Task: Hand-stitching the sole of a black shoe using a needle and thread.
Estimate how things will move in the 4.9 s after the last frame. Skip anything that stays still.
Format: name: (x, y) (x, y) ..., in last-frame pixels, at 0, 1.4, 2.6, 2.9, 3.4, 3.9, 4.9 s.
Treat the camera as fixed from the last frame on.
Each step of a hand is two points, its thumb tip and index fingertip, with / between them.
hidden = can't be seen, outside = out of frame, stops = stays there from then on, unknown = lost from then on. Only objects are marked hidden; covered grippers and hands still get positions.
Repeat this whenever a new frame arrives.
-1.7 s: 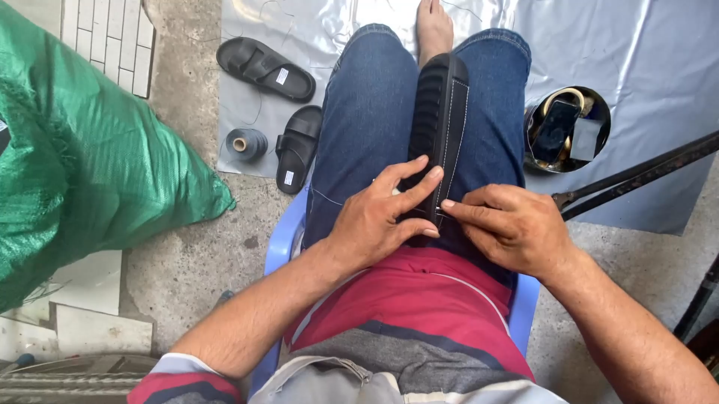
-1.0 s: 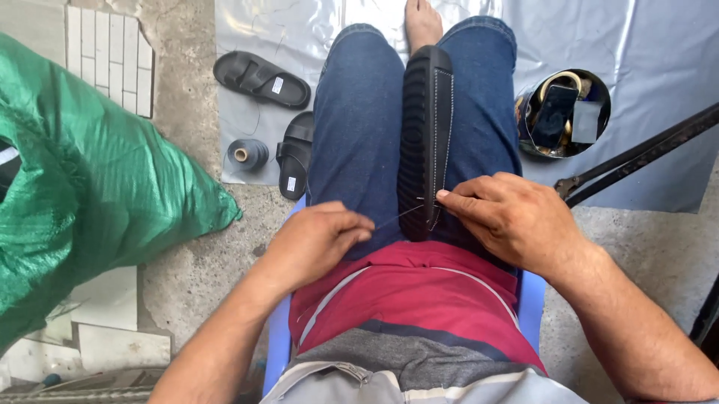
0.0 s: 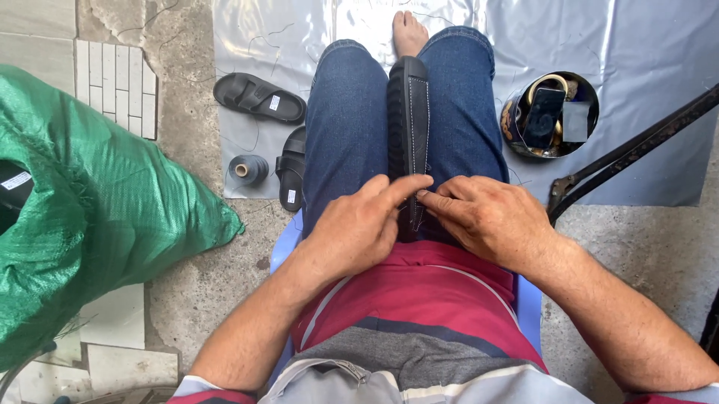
stitching awl needle: hidden (456, 217) (449, 196) (456, 205) (424, 196) stops
thin gray stitching thread: (413, 213) (418, 211) (471, 161) (477, 166) (378, 202) (424, 202) (424, 202)
left hand: (390, 214)/(425, 176) (405, 229)/(411, 223) (401, 259)/(403, 203) (391, 212)/(405, 197) (343, 183)/(346, 160) (409, 215)/(407, 158) (411, 213)/(407, 161)
right hand: (437, 212)/(420, 199) (426, 229)/(428, 229) (421, 192)/(417, 187) (430, 200)/(428, 194) (454, 205)/(432, 194) (460, 201)/(431, 192) (443, 207)/(426, 198)

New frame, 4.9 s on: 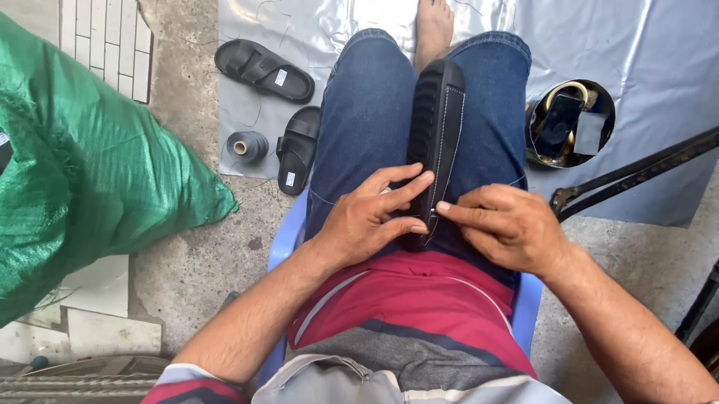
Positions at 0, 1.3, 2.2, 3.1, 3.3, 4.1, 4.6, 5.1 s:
stitching awl needle: (437, 210) (432, 209) hidden (447, 209) (459, 216) (466, 209) (485, 213) (482, 218)
thin gray stitching thread: (436, 217) (411, 212) hidden (439, 216) (433, 221) (435, 221) (507, 177) (504, 179)
left hand: (425, 229)/(429, 174) (398, 206)/(407, 194) (404, 218)/(446, 192) (425, 233)/(429, 223) (422, 238)/(428, 230) (394, 228)/(401, 219) (420, 249)/(418, 190) (400, 216)/(420, 195)
right hand: (458, 223)/(442, 212) (448, 225)/(438, 206) (463, 228)/(439, 208) (458, 210)/(466, 210) (443, 233)/(448, 234) (441, 201)/(437, 194) (454, 212)/(447, 203) (453, 214)/(446, 205)

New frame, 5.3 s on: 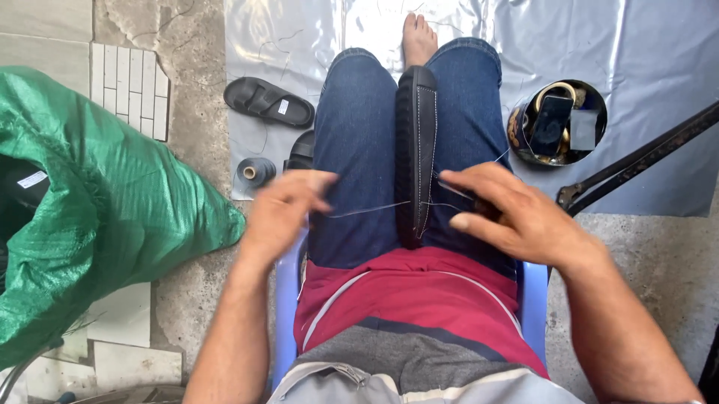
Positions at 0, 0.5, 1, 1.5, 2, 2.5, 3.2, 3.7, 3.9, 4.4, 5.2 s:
black sandal with white stitching: (417, 155) (416, 149) (415, 148) (418, 149) (419, 143) (420, 140) (414, 149) stops
stitching awl needle: (463, 195) (427, 195) (425, 196) (427, 199) (428, 198) (426, 194) (414, 195) (435, 197) (444, 198) (465, 201) (487, 196)
thin gray stitching thread: (376, 209) (435, 205) (435, 205) (435, 205) (435, 205) (435, 205) (405, 209) (495, 166) (497, 167) (449, 204) (433, 211)
left hand: (318, 184)/(331, 199) (411, 219)/(409, 161) (409, 218)/(408, 160) (415, 218)/(413, 162) (421, 215)/(416, 156) (429, 215)/(425, 155) (391, 229)/(397, 221) (393, 209)/(427, 180) (393, 204)/(432, 184) (433, 209)/(439, 199) (411, 226)/(416, 220)
right hand: (457, 220)/(446, 179) (463, 205)/(429, 190) (463, 204)/(425, 190) (456, 213)/(430, 192) (456, 208)/(433, 198) (444, 199)/(436, 196) (434, 200)/(425, 196) (438, 207)/(425, 199) (460, 221)/(429, 194) (492, 219)/(459, 186) (459, 208)/(454, 199)

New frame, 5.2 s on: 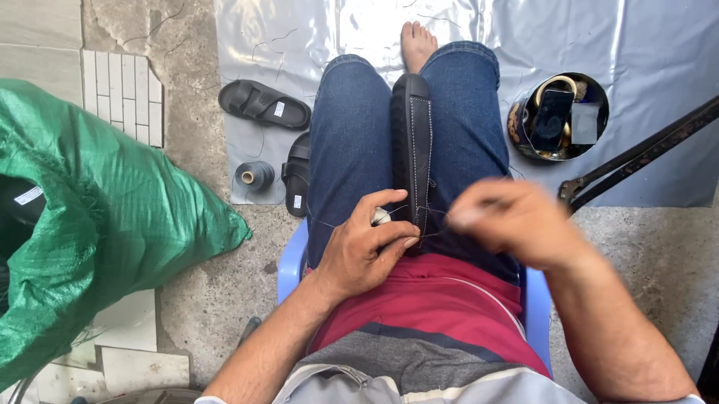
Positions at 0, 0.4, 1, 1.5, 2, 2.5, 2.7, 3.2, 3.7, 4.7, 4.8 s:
stitching awl needle: (485, 205) (473, 204) (456, 202) (458, 209) (423, 202) (423, 202) (422, 202) (426, 203) (424, 199) (414, 201) (413, 202)
thin gray stitching thread: (431, 221) (431, 221) (404, 216) (403, 211) (387, 211) (431, 212) (431, 212) (431, 212) (431, 212) (405, 209) (404, 210)
left hand: (409, 238)/(415, 232) (383, 229)/(393, 195) (371, 302)/(397, 293) (390, 220)/(402, 204) (364, 202)/(362, 165) (411, 229)/(404, 169) (411, 228)/(405, 169) (422, 229)/(414, 170) (432, 226)/(418, 164) (398, 224)/(404, 197) (388, 220)/(418, 189)
right hand: (457, 219)/(452, 209) (460, 211)/(449, 177) (424, 197)/(420, 188) (430, 204)/(425, 197) (459, 212)/(423, 198) (461, 207)/(422, 197) (458, 208)/(421, 196) (451, 208)/(426, 198) (442, 206)/(435, 201) (431, 215)/(418, 199) (434, 216)/(418, 199)

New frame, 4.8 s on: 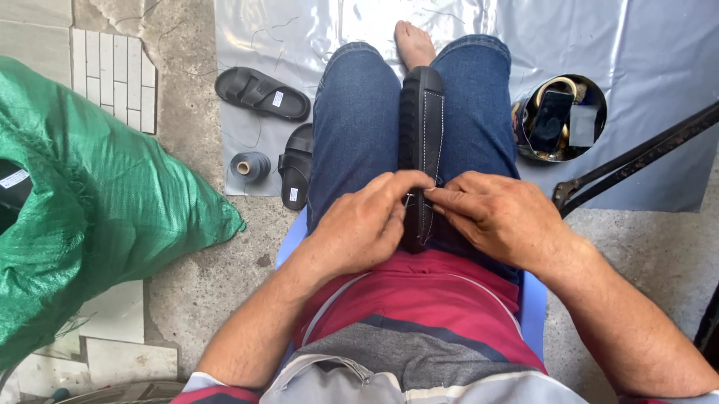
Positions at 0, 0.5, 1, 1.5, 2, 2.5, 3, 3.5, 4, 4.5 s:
stitching awl needle: (420, 195) (460, 189) (464, 201) (562, 206) (455, 195) (467, 202) (474, 204) (431, 192) stops
thin gray stitching thread: (411, 203) (447, 199) (431, 202) (429, 211) (432, 215) (493, 160) (393, 201) (441, 202) stops
left hand: (395, 213)/(427, 183) (416, 214)/(433, 181) (421, 200)/(427, 190) (415, 234)/(419, 226) (387, 218)/(395, 207) (415, 241)/(408, 180) (360, 206)/(372, 207) (412, 218)/(407, 152) (414, 217)/(412, 157) (424, 215)/(421, 160)
right hand: (440, 211)/(426, 193) (518, 212)/(484, 180) (442, 209)/(439, 208) (549, 163)/(591, 171) (438, 191)/(434, 187) (441, 194)/(435, 188) (452, 217)/(443, 191) (469, 200)/(432, 185) (468, 198)/(429, 184) (455, 196)/(433, 186)

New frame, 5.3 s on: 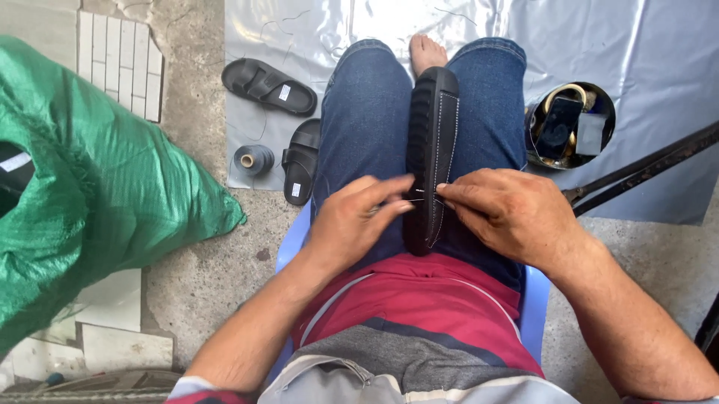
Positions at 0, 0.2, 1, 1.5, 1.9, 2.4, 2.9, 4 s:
stitching awl needle: (430, 191) (430, 192) (437, 197) (494, 209) (459, 204) (687, 156) (470, 195) (481, 219)
thin gray stitching thread: (417, 201) (409, 208) (433, 200) (460, 198) (434, 205) (462, 186) (437, 209) (516, 182)
left hand: (406, 208)/(414, 183) (373, 238)/(371, 231) (386, 206)/(435, 175) (445, 205)/(451, 195) (425, 220)/(430, 211) (411, 231)/(423, 226) (406, 246)/(413, 247) (435, 237)/(421, 171)
right hand: (451, 201)/(440, 196) (449, 202)/(439, 196) (477, 222)/(438, 191) (488, 232)/(472, 162) (444, 214)/(447, 213) outside (439, 187)/(437, 181) (446, 209)/(444, 196)

